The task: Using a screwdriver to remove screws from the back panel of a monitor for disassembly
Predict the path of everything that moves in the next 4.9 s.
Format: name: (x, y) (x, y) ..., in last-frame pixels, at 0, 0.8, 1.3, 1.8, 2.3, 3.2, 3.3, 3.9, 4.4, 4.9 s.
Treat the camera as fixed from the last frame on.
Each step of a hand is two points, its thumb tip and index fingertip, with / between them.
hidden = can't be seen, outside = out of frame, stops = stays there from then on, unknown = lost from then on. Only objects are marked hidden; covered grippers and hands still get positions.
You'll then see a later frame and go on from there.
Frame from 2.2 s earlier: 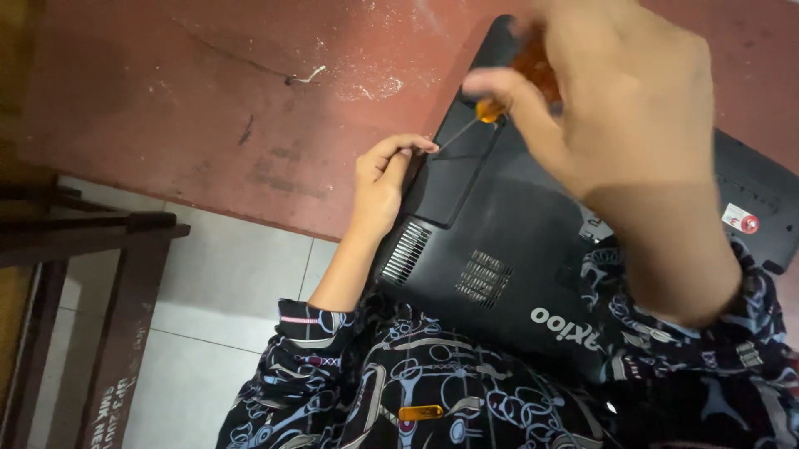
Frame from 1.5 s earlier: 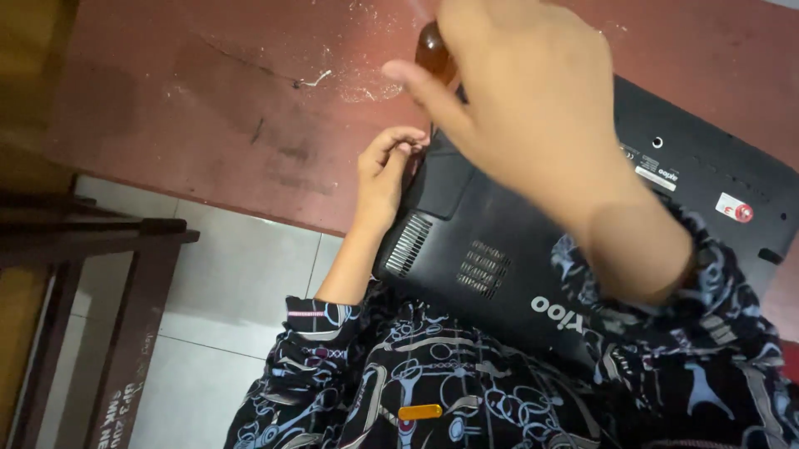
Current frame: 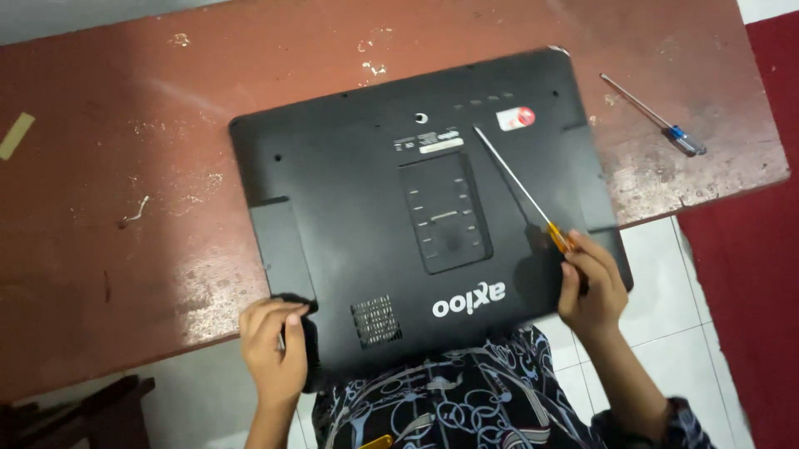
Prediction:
black Axioo monitor: (427, 212) (308, 209) (342, 227) stops
orange-handled screwdriver: (544, 218) (342, 47) (122, 248) (218, 244) (220, 245) (198, 261) (198, 276) (204, 299) (203, 286) (214, 275)
small black screw: hidden hidden hidden hidden (112, 314) (235, 324) (237, 330) (223, 366) (238, 371) (254, 351)
left hand: (291, 312)/(307, 311) (400, 340)/(383, 306) (347, 341)/(349, 314) (102, 328)/(103, 320) (107, 321)/(108, 317) (243, 334)/(238, 331) (244, 338)/(236, 335) (242, 351)/(231, 343) (181, 416)/(162, 384) (180, 421)/(160, 388)
right hand: (570, 263)/(571, 256) (343, 44)/(345, 43) (93, 272)/(101, 262) (127, 258)/(140, 265) (136, 281)/(154, 284) (190, 339)/(208, 322) (191, 351)/(211, 332) (197, 371)/(215, 348) (218, 358)/(237, 339) (234, 332)/(254, 338)

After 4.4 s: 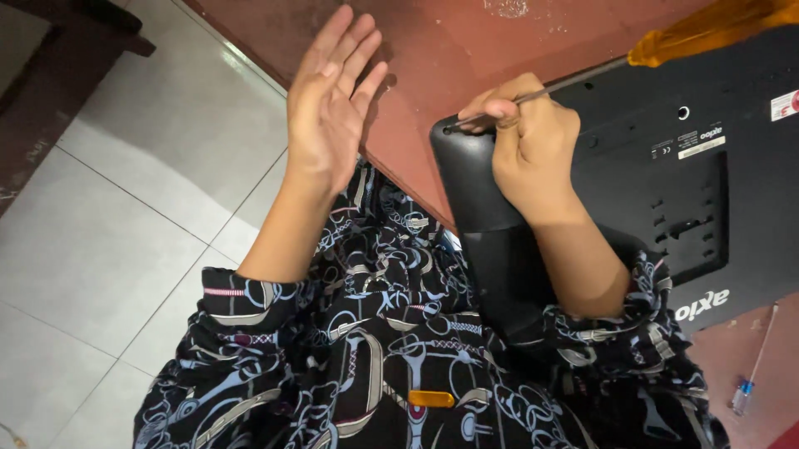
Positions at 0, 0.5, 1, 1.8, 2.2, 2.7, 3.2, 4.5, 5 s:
orange-handled screwdriver: (643, 55) (591, 53) (592, 61) (550, 73) (540, 81) (511, 74) (546, 80) (534, 101) (555, 105)
left hand: (338, 63)/(347, 12) (339, 66)/(349, 13) (340, 66)/(350, 15) (346, 65)/(355, 18) (442, 134)/(437, 124) (453, 124)/(443, 122) (447, 125)/(457, 121) (426, 109)/(448, 93) (456, 147)/(457, 122)
right hand: (501, 103)/(478, 109) (485, 100)/(461, 124) (480, 104)/(459, 128) (456, 116)/(453, 129) (442, 118)/(444, 126) (467, 119)/(449, 117) (466, 115)/(450, 116) (465, 119)/(459, 127) (455, 117)/(475, 127)

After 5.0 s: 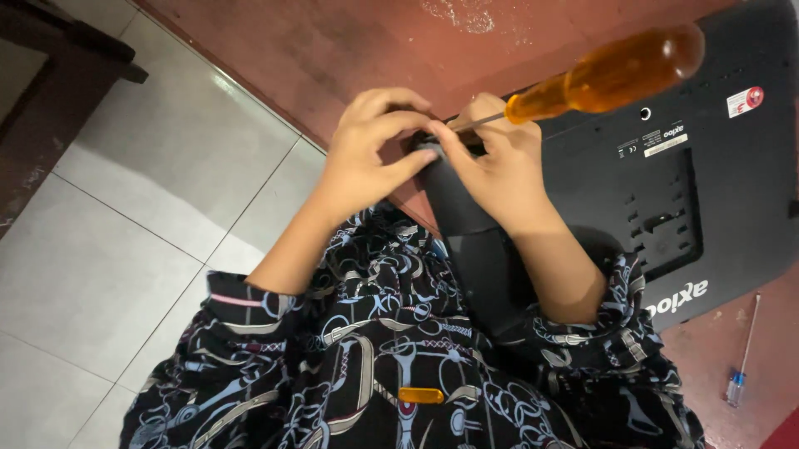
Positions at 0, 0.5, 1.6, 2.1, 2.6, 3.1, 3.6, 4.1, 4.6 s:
orange-handled screwdriver: (524, 109) (541, 121) (585, 201) (598, 185) (596, 145) (616, 125) (598, 122) (605, 116) (579, 124)
small black screw: hidden hidden (486, 155) (469, 161) (493, 158) (517, 160) (490, 148) (503, 145) (511, 147)
left hand: (436, 151)/(435, 128) (446, 144)/(442, 148) (335, 70)/(353, 24) (346, 74)/(362, 29) (352, 71)/(365, 27) (361, 73)/(368, 31) stops
right hand: (433, 124)/(452, 132) (704, 183)/(681, 38) (698, 272)/(666, 197) (701, 160)/(735, 198) (649, 111)/(736, 149) (657, 129)/(645, 93) (722, 143)/(666, 50) (678, 134)/(674, 51) (633, 136)/(619, 34)

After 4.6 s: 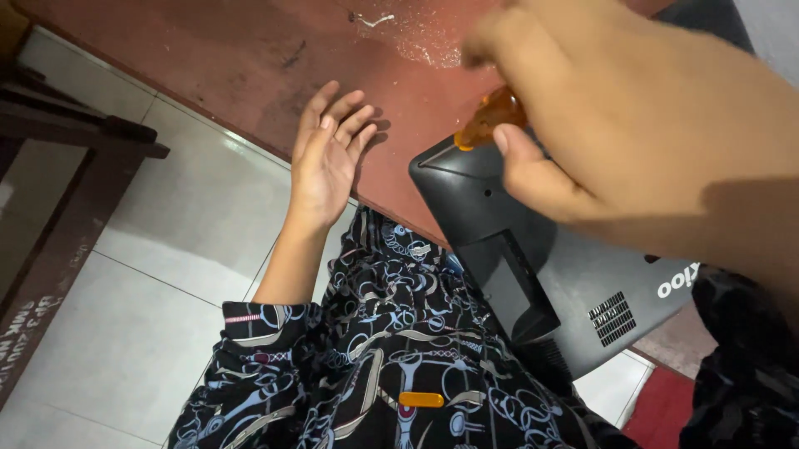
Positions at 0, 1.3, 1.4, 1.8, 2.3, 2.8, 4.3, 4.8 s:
black Axioo monitor: (581, 237) (581, 237) (581, 237) (581, 237) (581, 237) (581, 237) (613, 206) (605, 191)
orange-handled screwdriver: (472, 135) (481, 96) (482, 100) (487, 85) (516, 96) (503, 122) (721, 429) (743, 381)
left hand: (332, 119)/(334, 86) (354, 17)/(331, 30) (346, 18)/(334, 38) (351, 22)/(341, 30) (350, 28)/(339, 36) (347, 17)/(333, 33) (502, 121)/(503, 123) (495, 161)/(478, 165)
right hand: (512, 137)/(485, 58) (488, 50)/(529, 63) (539, 86)/(567, 89) (471, 80)/(481, 50) (463, 102)/(481, 104) (455, 108)/(481, 132) (707, 354)/(695, 316) (741, 294)/(711, 267)

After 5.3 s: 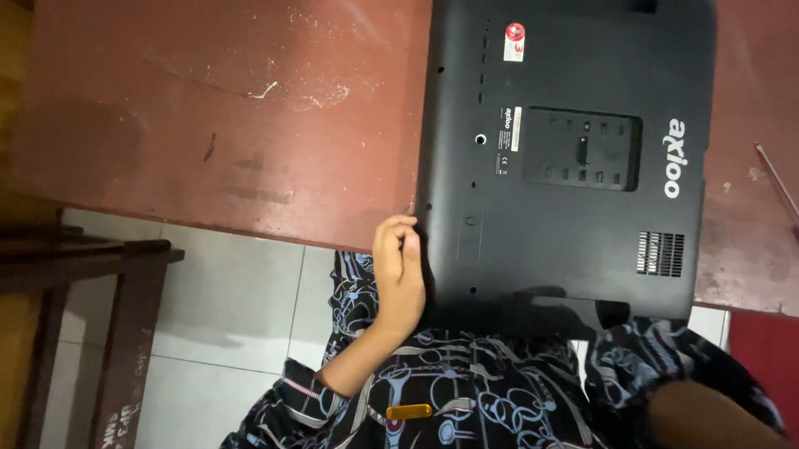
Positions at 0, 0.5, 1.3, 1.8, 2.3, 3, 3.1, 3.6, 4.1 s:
orange-handled screwdriver: hidden hidden (536, 316) (560, 233) (491, 208) (496, 211) (502, 214) (519, 238) (522, 254)
left hand: (408, 234)/(415, 244) (417, 223)/(419, 230) (390, 194)/(405, 206) (264, 142)/(276, 141) (230, 97)/(231, 101) (244, 95)/(247, 96) (239, 97)/(242, 99) (339, 154)/(339, 155) (355, 158)/(351, 161)

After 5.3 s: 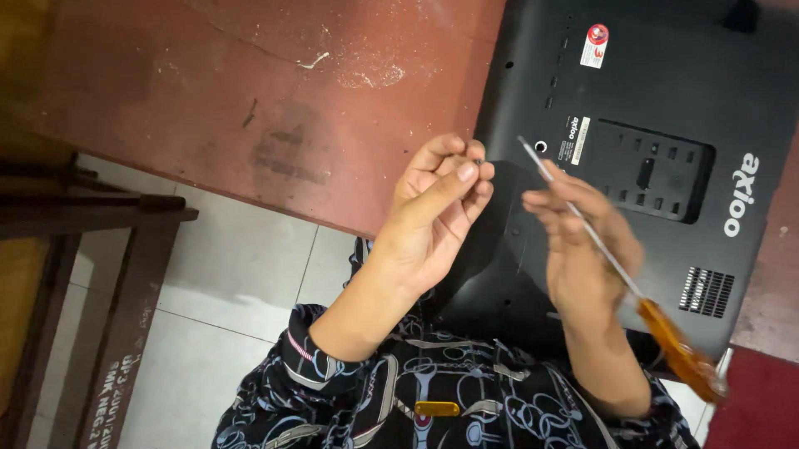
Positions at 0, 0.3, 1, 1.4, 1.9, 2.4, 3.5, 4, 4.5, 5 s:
orange-handled screwdriver: (648, 308) (709, 296) (708, 273) (713, 272) (720, 266) (711, 255) (584, 202) (569, 190) (558, 176) (537, 164)
small black screw: (479, 163) (496, 176) (506, 192) (510, 194) (513, 197) (498, 198) (471, 208) (471, 209) hidden hidden
left hand: (468, 169)/(463, 145) (491, 186)/(477, 164) (502, 203)/(492, 178) (502, 203)/(489, 186) (503, 202)/(501, 194) (464, 195)/(439, 134) (363, 177)/(361, 166) (366, 178)/(364, 165) (480, 221)/(473, 209) (480, 204)/(476, 203)
right hand: (568, 215)/(556, 189) (634, 260)/(598, 234) (632, 230)/(587, 222) (624, 228)/(583, 221) (629, 220)/(584, 220) (620, 216)/(585, 220) (492, 204)/(500, 215) (492, 203)/(489, 217) (478, 200)/(494, 214) (480, 200)/(479, 215)

